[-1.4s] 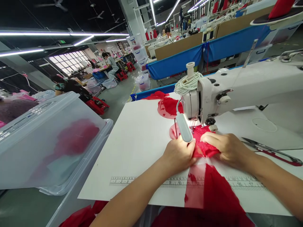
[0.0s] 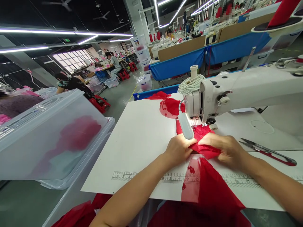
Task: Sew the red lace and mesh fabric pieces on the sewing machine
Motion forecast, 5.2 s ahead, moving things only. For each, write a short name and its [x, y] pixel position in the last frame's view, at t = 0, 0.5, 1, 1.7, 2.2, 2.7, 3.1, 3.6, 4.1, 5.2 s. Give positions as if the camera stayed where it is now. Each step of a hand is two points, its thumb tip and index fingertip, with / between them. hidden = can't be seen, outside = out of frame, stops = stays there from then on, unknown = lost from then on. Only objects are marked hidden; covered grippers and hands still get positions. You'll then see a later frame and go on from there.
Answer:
red lace and mesh piece: [201, 140] [203, 142] [202, 142] [201, 141] [201, 139] [200, 138] [199, 137] [200, 133] [197, 131] [198, 131]
red lace and mesh piece: [207, 187] [207, 187] [207, 187] [207, 187] [207, 187] [207, 187] [207, 187] [207, 187] [210, 172] [210, 175]
left hand: [190, 145]/[193, 147] [190, 146]/[192, 151] [210, 168]/[196, 150] [212, 170]/[196, 148] [209, 166]/[195, 139] [211, 172]/[196, 140] [208, 168]/[194, 138] [193, 147]/[193, 142] [191, 135]/[198, 135] [196, 141]/[196, 145]
right hand: [208, 146]/[201, 147] [220, 147]/[207, 148] [220, 150]/[209, 150] [222, 148]/[208, 147] [220, 144]/[205, 143] [218, 141]/[203, 141] [217, 139]/[203, 139] [205, 143]/[199, 141] [203, 136]/[200, 142] [202, 141]/[199, 139]

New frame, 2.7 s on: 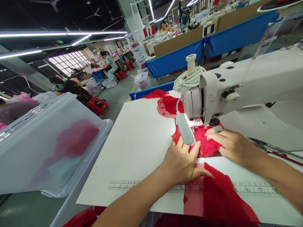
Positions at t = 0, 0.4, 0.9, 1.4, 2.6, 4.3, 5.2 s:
red lace and mesh piece: [203, 140] [202, 139] [201, 137] [192, 136] [192, 135] [196, 127] [184, 122]
red lace and mesh piece: [215, 194] [215, 194] [215, 194] [216, 182] [216, 184] [216, 182] [215, 179]
left hand: [217, 181]/[197, 142] [214, 175]/[196, 140] [195, 151]/[194, 144] [192, 137]/[200, 137] [198, 144]/[198, 147] [218, 171]/[198, 147] [217, 166]/[197, 141]
right hand: [223, 143]/[206, 143] [221, 141]/[206, 141] [208, 147]/[202, 143] [206, 138]/[202, 145] [205, 144]/[202, 142] [215, 148]/[205, 150] [210, 141]/[200, 139]

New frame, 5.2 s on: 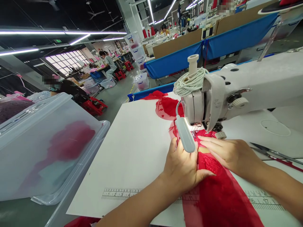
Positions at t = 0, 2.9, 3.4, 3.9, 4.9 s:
red lace and mesh piece: [186, 129] [158, 153] stops
red lace and mesh piece: [218, 189] [210, 180] [214, 181] [215, 186] [226, 204]
red lace and mesh piece: [167, 108] [167, 108] [146, 123] [131, 147] [128, 132]
red lace and mesh piece: [154, 95] [154, 95] [148, 103] [137, 116] [138, 106]
left hand: [220, 175]/[198, 146] [176, 132]/[180, 120] [164, 130]/[156, 126] [145, 157]/[142, 154] [190, 194]/[191, 202]
right hand: [211, 146]/[201, 144] [218, 137]/[208, 142] [216, 136]/[203, 134] [216, 138]/[203, 134] [231, 188]/[227, 175]

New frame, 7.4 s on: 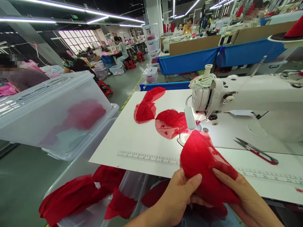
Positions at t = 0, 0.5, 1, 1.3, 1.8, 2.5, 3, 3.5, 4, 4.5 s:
red lace and mesh piece: [206, 165] [210, 166] [200, 168] [198, 166] [205, 163] [206, 168] [202, 160] [206, 160] stops
left hand: [199, 169]/[205, 177] [198, 176]/[205, 197] [210, 148]/[200, 150] [203, 144]/[195, 146] [203, 137]/[193, 143] [198, 148]/[198, 151] [179, 130]/[183, 130] [188, 137]/[193, 135] [188, 138]/[192, 137] [190, 138]/[192, 134]

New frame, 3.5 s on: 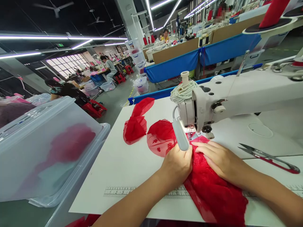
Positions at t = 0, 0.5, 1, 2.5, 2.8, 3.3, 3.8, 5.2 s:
red lace and mesh piece: [213, 183] [214, 184] [214, 183] [214, 181] [217, 181] [216, 179] [215, 176] [215, 174]
left hand: [185, 154]/[191, 150] [186, 155]/[191, 151] [189, 154]/[190, 148] [190, 154]/[191, 157] [206, 172]/[194, 154] [208, 182]/[194, 151] [203, 173]/[193, 146] [210, 182]/[196, 151]
right hand: [208, 155]/[194, 153] [208, 152]/[194, 151] [208, 150]/[194, 148] [206, 148]/[195, 147] [213, 153]/[197, 151] [215, 153]/[197, 150] [214, 151]/[195, 147] [215, 150]/[207, 157]

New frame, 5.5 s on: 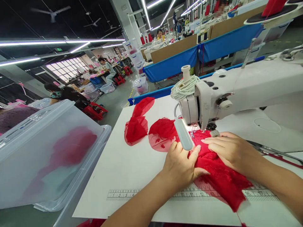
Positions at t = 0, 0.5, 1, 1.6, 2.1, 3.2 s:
red lace and mesh piece: [219, 170] [216, 167] [218, 168] [216, 167] [214, 162] [209, 159]
left hand: [212, 176]/[198, 146] [211, 174]/[198, 144] [213, 173]/[199, 150] [213, 178]/[198, 146] [209, 170]/[196, 141] unknown
right hand: [220, 146]/[210, 152] [222, 148]/[202, 145] [218, 150]/[203, 150] [214, 149]/[201, 146] [212, 147]/[199, 143] [227, 158]/[211, 159]

